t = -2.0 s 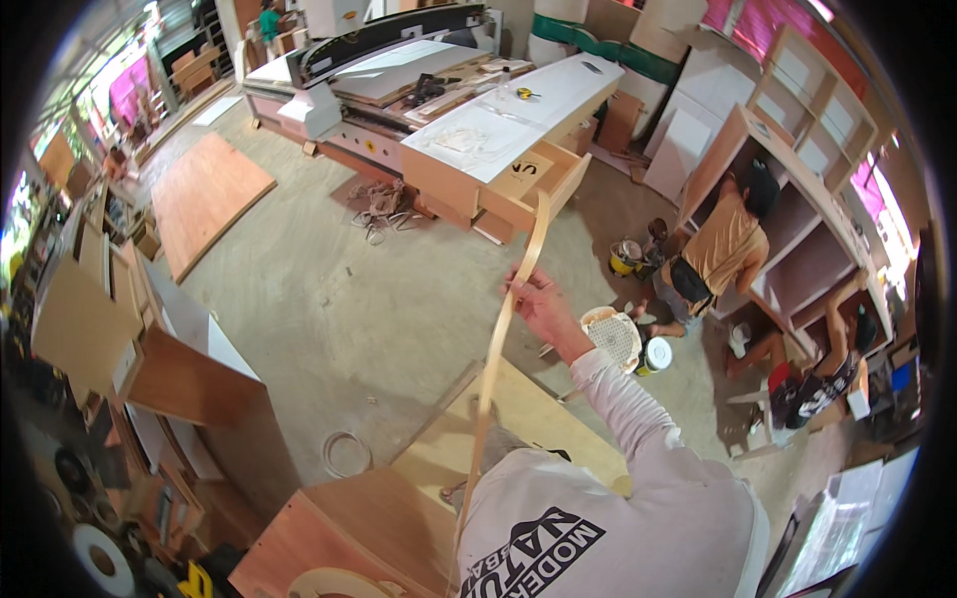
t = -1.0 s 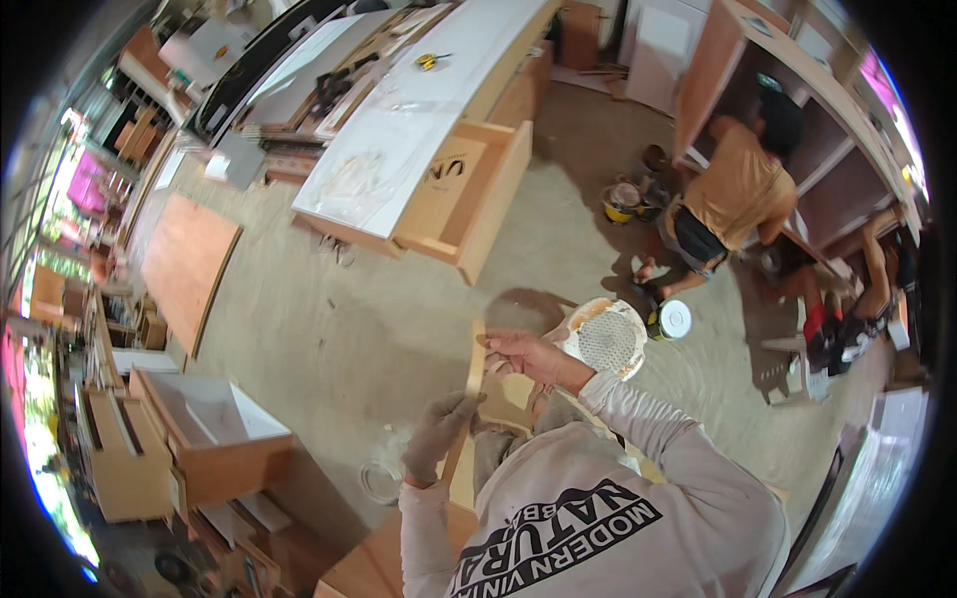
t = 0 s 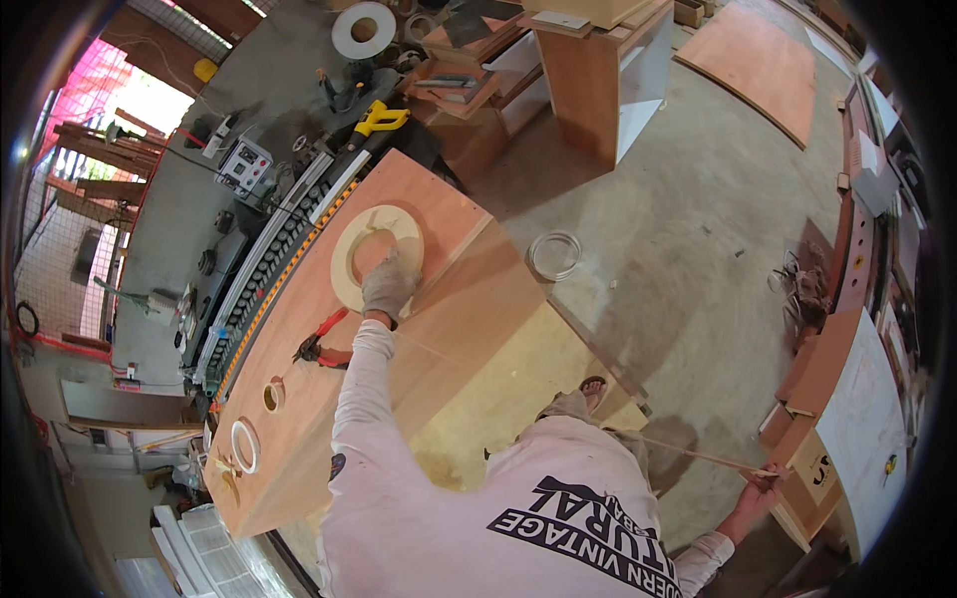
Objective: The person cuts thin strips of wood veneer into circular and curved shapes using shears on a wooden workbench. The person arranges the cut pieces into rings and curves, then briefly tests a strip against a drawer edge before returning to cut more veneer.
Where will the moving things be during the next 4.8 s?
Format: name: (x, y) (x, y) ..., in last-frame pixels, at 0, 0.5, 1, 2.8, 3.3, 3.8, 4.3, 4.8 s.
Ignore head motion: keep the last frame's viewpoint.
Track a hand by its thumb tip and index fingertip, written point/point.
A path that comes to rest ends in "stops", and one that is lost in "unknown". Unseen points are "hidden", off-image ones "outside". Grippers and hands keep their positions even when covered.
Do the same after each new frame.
long wood veneer strip: (650, 441) (698, 532) (621, 456) (690, 453) (729, 515) (749, 551) (777, 541) (766, 522)
left hand: (417, 274)/(392, 251) (396, 216)/(378, 220) (417, 277)/(409, 259) (474, 307)/(458, 300) (402, 251)/(393, 244) (585, 250)/(569, 229) (742, 523)/(743, 511) (724, 496)/(731, 475)
right hand: (782, 478)/(781, 473) (793, 594)/(800, 589) (807, 575)/(819, 570) (832, 518)/(832, 511) unknown

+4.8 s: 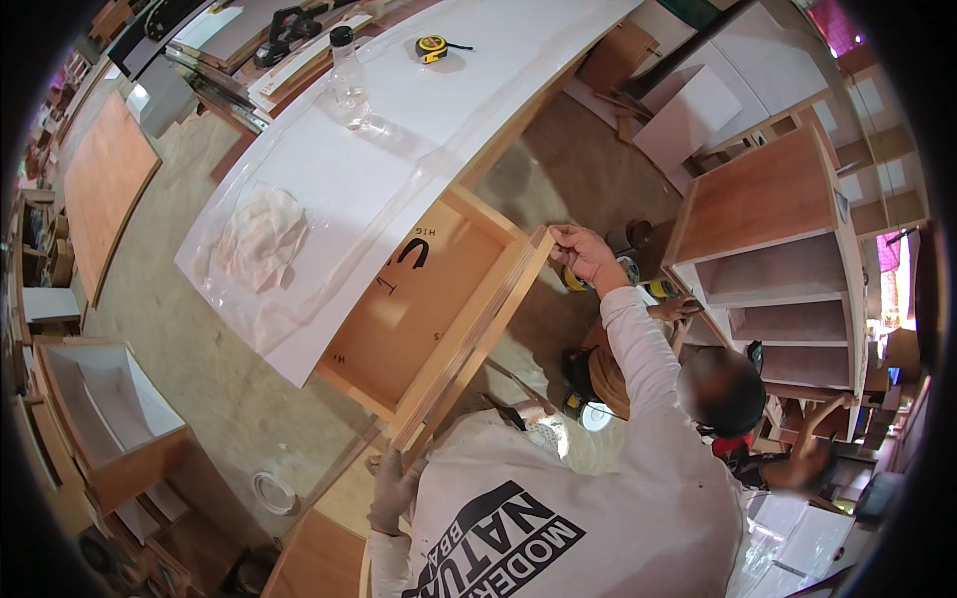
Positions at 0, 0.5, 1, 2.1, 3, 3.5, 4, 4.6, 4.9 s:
long wood veneer strip: (481, 347) (489, 346) (470, 357) (443, 395) (459, 371) (471, 356) (475, 360) (467, 353) (463, 359)
left hand: (425, 464)/(405, 438) (451, 442)/(444, 429) (399, 477)/(404, 476) (405, 452)/(401, 449) (396, 457)/(398, 451) (398, 463)/(398, 456) (406, 472)/(404, 463) (397, 461)/(395, 454) (398, 462)/(394, 453)

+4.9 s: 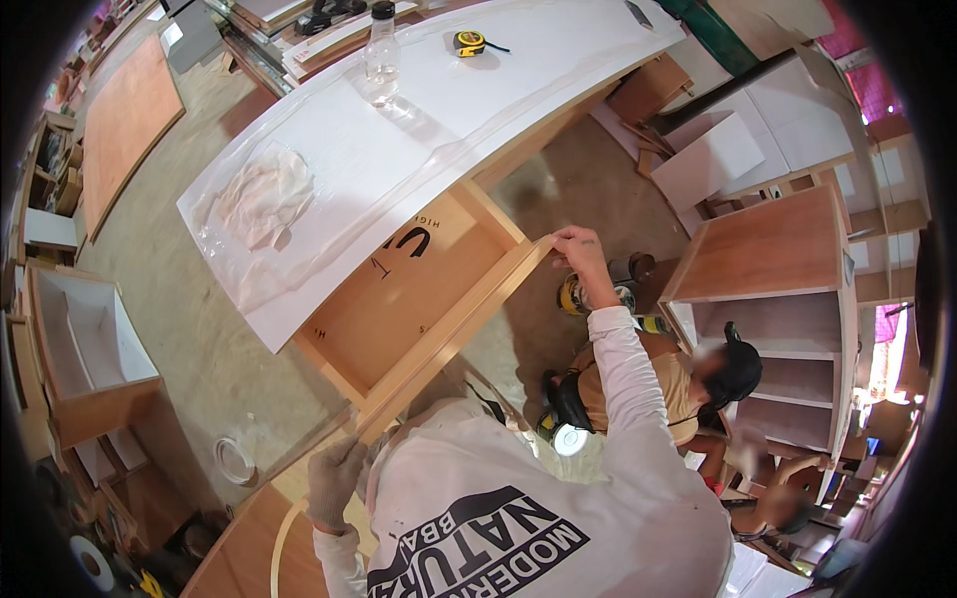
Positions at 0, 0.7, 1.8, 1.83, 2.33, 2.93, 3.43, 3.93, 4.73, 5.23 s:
long wood veneer strip: (446, 356) (423, 376) (429, 388) (426, 384) (448, 354) (447, 356) (435, 369) (426, 385) stops
right hand: (552, 237)/(549, 239) (565, 224)/(560, 227) (574, 223)/(568, 228) (573, 223)/(568, 227) (560, 235)/(557, 236) (559, 240)/(556, 242) (561, 234)/(560, 238) (573, 223)/(570, 228) stops

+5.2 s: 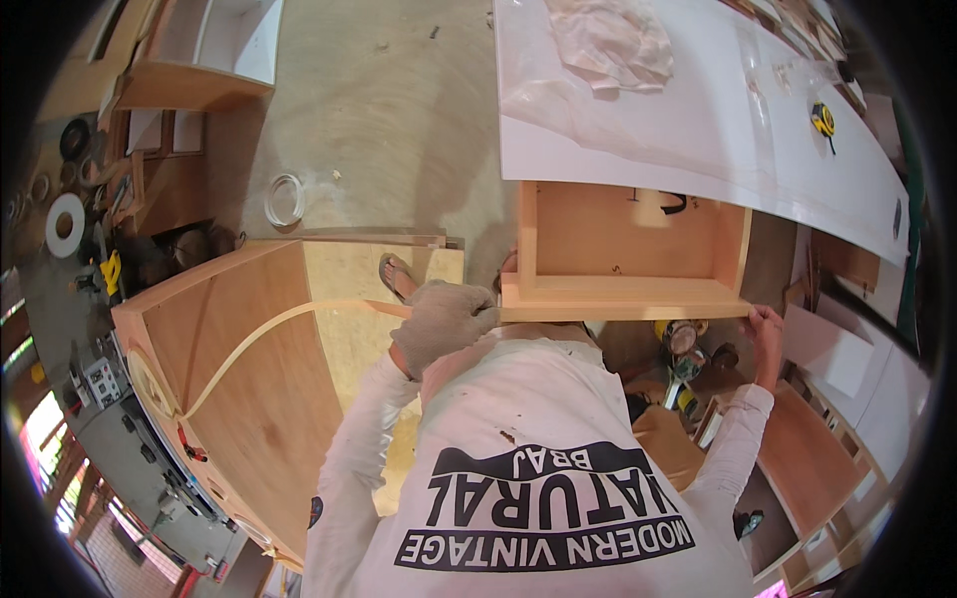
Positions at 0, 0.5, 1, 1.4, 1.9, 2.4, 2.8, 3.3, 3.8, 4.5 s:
long wood veneer strip: (561, 314) (397, 331) (242, 426) (220, 540) (175, 545) (193, 465) stops
red-handled shears: (191, 447) (191, 447) (191, 447) (191, 447) (191, 447) (197, 443) (200, 448) (201, 470) stops
left hand: (494, 319)/(484, 318) (350, 380)/(354, 382) (250, 499)/(254, 501) (237, 560)/(244, 559) (188, 554)/(188, 550) (203, 476)/(207, 473) stops
right hand: (754, 309)/(749, 310) (687, 104)/(681, 102) (161, 203)/(163, 198) (91, 393)/(94, 392) (200, 457)/(184, 447) (209, 444)/(191, 432) (202, 453)/(205, 438) (201, 474)/(206, 464) stops

